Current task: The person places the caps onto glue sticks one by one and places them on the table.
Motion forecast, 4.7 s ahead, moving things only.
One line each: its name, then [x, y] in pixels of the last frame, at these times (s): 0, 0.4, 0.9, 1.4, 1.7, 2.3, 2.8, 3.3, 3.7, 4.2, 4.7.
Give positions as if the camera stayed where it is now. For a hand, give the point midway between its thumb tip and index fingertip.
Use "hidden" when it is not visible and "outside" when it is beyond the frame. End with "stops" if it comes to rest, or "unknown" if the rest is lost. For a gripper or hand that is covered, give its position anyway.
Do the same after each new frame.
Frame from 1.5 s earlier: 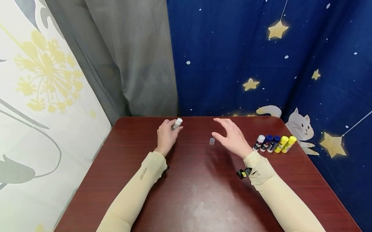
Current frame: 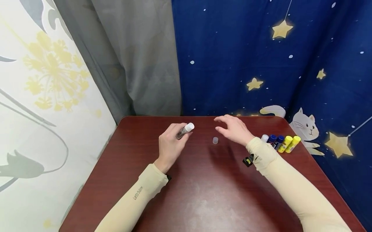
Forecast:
white and gray glue stick: [185, 131] [185, 133] [184, 135] [186, 135] [187, 134] [190, 134] [190, 133] [189, 134] [190, 133] [191, 134] [194, 134]
translucent glue stick cap: [215, 140] [215, 140] [215, 140] [215, 139] [216, 129] [222, 123] [227, 122] [232, 128] [228, 125] [215, 126] [206, 129]
left hand: [187, 129] [187, 131] [186, 133] [187, 133] [189, 132] [191, 133] stops
right hand: [212, 125] [210, 130] [210, 139] [210, 139] [211, 130] [216, 124] [221, 123] [227, 128] [223, 125] [211, 126] [202, 129]

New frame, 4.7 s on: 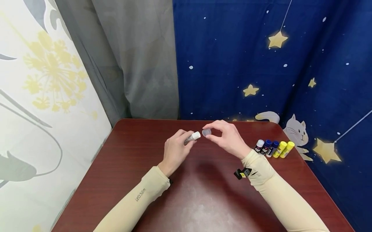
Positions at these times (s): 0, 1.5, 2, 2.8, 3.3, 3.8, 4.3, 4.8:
white and gray glue stick: [192, 137] [194, 141] [193, 141] [194, 141] [193, 143] [192, 143] [194, 138] [214, 130]
translucent glue stick cap: [206, 132] [201, 137] [199, 138] [198, 139] [197, 141] [196, 141] [201, 135] [223, 126]
right hand: [201, 132] [196, 138] [194, 139] [193, 140] [192, 142] [191, 141] [196, 135] [217, 127]

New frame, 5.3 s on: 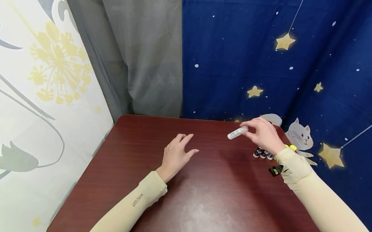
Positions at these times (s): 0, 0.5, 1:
white and gray glue stick: [237, 133] [247, 141] [251, 146]
translucent glue stick cap: [244, 130] [252, 137] [254, 141]
right hand: [239, 130] [247, 137] [250, 142]

